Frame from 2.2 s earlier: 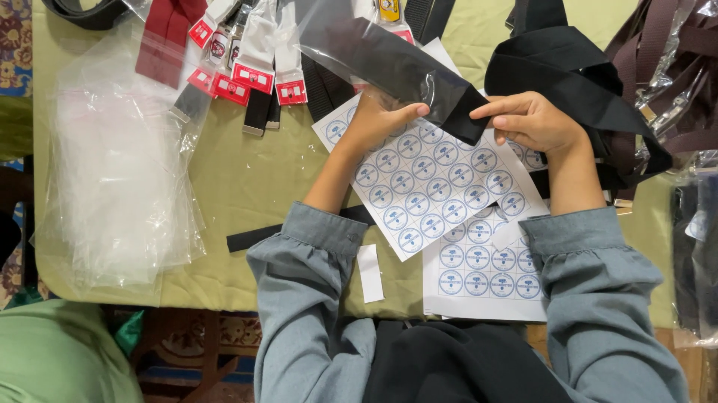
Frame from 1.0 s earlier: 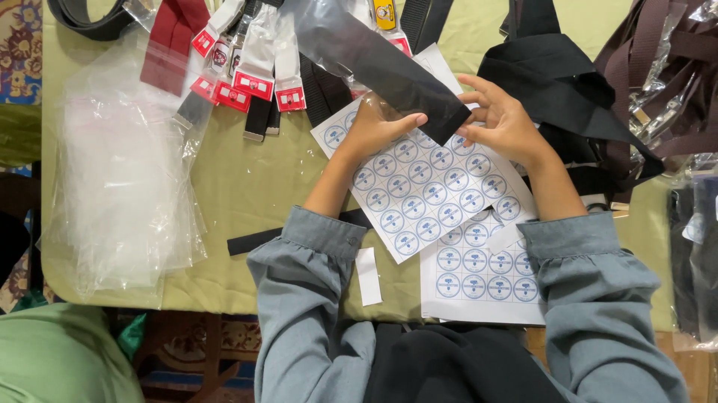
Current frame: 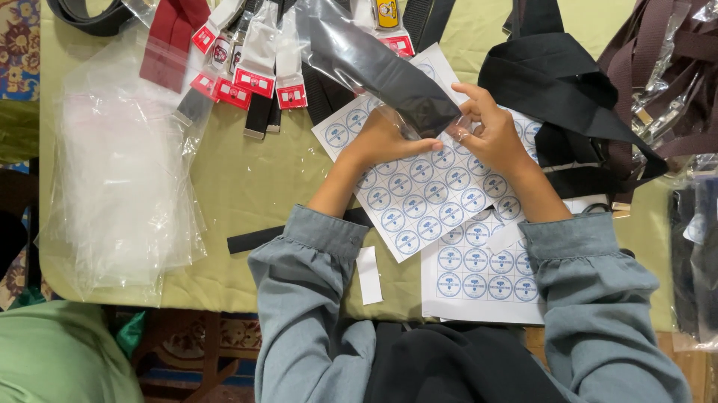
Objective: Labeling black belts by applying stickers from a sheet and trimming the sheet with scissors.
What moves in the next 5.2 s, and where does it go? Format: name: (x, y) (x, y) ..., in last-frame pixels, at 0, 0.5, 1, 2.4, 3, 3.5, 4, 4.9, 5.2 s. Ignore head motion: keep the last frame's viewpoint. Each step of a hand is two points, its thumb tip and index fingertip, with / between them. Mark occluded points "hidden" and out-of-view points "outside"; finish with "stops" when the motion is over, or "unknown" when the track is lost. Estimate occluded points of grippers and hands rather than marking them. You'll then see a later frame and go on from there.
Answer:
folded black belt in clear plastic bag: (379, 65) (375, 64) (382, 53) (467, 47) (462, 42) stops
sheet of round blue stickers: (426, 175) (426, 175) (426, 175) (426, 175) (426, 175) (425, 157) (400, 176) (453, 235) (450, 246)
black-handled scissors: hidden hidden hidden (582, 237) (583, 245) (607, 260) (611, 259) (596, 252) (530, 231)
left hand: (451, 142)/(426, 118) (444, 135)/(430, 127) (439, 129)/(421, 135) (436, 112)/(439, 82) (420, 107)/(434, 96) (494, 222)/(517, 189) (470, 230)/(499, 206) (464, 137)/(452, 151) (450, 149)/(445, 156)
right hand: (453, 128)/(458, 88) (452, 116)/(451, 122) (451, 116)/(445, 106) (582, 168)/(567, 140) (624, 251)/(598, 215) (613, 278)/(636, 255) (629, 279)/(635, 256) (589, 273)/(608, 253) (532, 247)/(514, 235)

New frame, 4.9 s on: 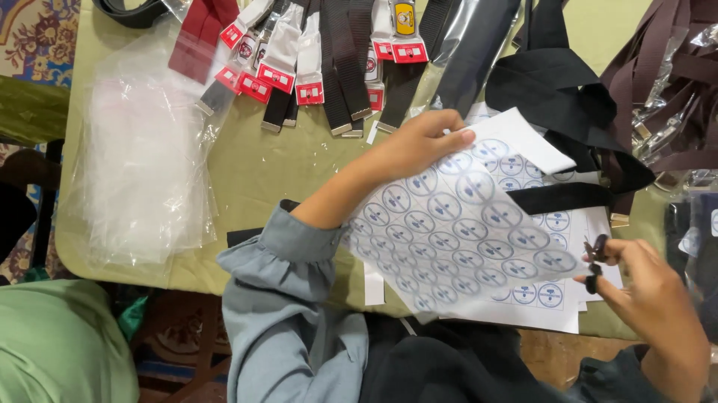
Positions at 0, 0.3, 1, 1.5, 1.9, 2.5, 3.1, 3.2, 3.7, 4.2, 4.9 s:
sheet of round blue stickers: (458, 224) (454, 239) (459, 229) (462, 227) (461, 224) (461, 223) (459, 220) (460, 221) stops
black-handled scissors: (595, 260) (531, 235) (491, 182) (492, 186) (493, 186) (498, 188) (495, 185) stops
left hand: (472, 137)/(459, 151) (457, 150)/(452, 157) (454, 152)/(466, 133) (450, 154)/(464, 130) (450, 153)/(463, 129) (454, 154)/(465, 134) (454, 148)/(463, 138) (455, 149)/(464, 138) (453, 140)/(460, 138) (451, 135)/(453, 146) (452, 144)/(450, 156)
right hand: (587, 280)/(606, 261) (532, 249)/(515, 239) (474, 182)/(492, 207) (482, 197)/(485, 206) (485, 197)/(475, 198) (493, 198)/(496, 206) (491, 195)/(506, 208) (491, 195)/(506, 208) (489, 196)/(510, 208) (485, 195)/(504, 207) (487, 201)/(498, 206)

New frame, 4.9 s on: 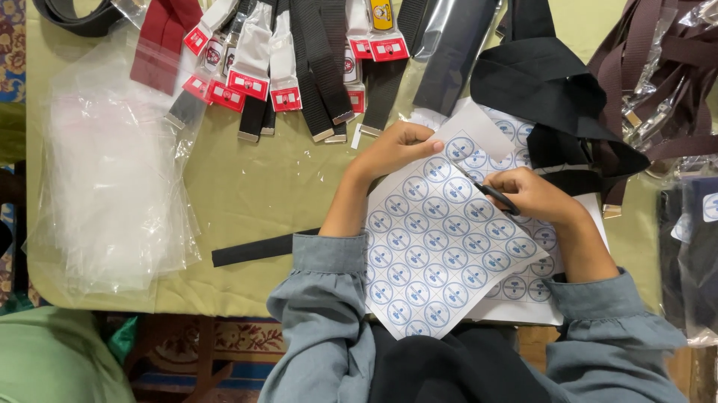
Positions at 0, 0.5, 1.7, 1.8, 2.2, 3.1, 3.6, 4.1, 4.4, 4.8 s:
left hand: (440, 143)/(438, 155) (440, 140)/(435, 154) (439, 137)/(432, 154) (439, 138)/(432, 154) (439, 139)/(437, 152) (437, 136)/(445, 145) (435, 140)/(442, 149) (435, 140)/(443, 148) (433, 140)/(444, 147) (433, 160)/(447, 153)
right hand: (479, 200)/(491, 205) (470, 202)/(505, 218) (467, 192)/(493, 213) (467, 192)/(492, 213) (468, 191)/(491, 214) (471, 198)/(481, 207) (469, 194)/(479, 205) (469, 192)/(485, 206) (470, 193)/(485, 207) (470, 199)/(481, 206)

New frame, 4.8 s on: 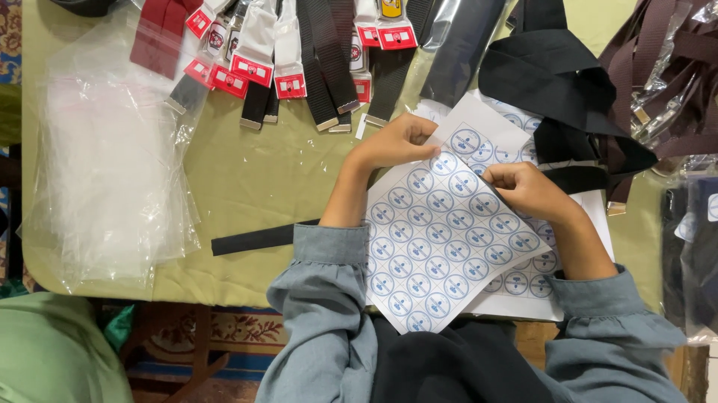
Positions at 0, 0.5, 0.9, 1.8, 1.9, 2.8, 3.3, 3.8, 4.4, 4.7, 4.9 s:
left hand: (439, 151)/(453, 145) (440, 153)/(459, 105) (443, 154)/(462, 116) (445, 153)/(463, 116) (444, 153)/(462, 116) (444, 159)/(462, 119) (441, 157)/(460, 120) (442, 158)/(461, 121) (442, 160)/(462, 124) stops

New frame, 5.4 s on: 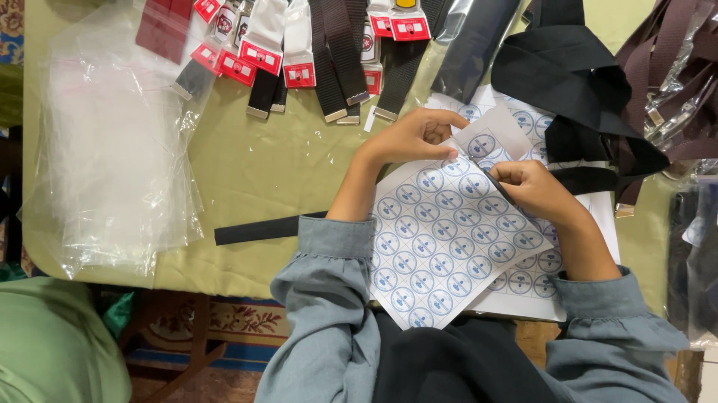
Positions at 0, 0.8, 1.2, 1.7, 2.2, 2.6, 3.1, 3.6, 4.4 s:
sheet of round blue stickers: (458, 221) (459, 218) (451, 235) stops
black-handled scissors: (490, 177) (510, 154) (560, 136) (544, 144) (478, 166) (485, 158) (492, 159) stops
small paper piece with one blue sticker: hidden hidden (487, 145) (491, 121) (469, 96) stops
left hand: (455, 152)/(472, 129) (455, 102)/(461, 111) (467, 117)/(460, 131) (483, 128)/(479, 152) (462, 101)/(471, 126) (466, 104)/(467, 125) stops
right hand: (476, 185)/(488, 197) (503, 162)/(500, 165) (525, 148)/(529, 139) (500, 147)/(518, 146) (469, 179)/(484, 179) (472, 171)/(482, 176) (477, 168)/(484, 179) stops

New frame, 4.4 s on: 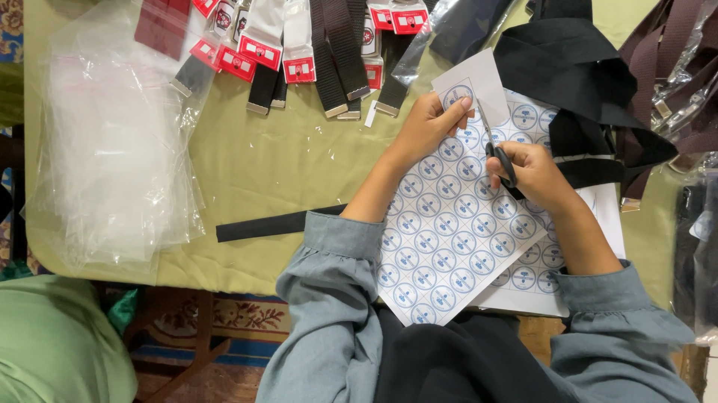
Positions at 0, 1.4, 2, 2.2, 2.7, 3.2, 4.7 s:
small paper piece with one blue sticker: (471, 88) (474, 94) (474, 94) (474, 93) (473, 93) (476, 99) (481, 107)
left hand: (467, 99)/(470, 117) (475, 109)/(471, 133) (475, 107)/(470, 133) (474, 103)/(470, 123) (470, 97)/(467, 115) (468, 105)/(466, 121) (474, 113)/(470, 126)

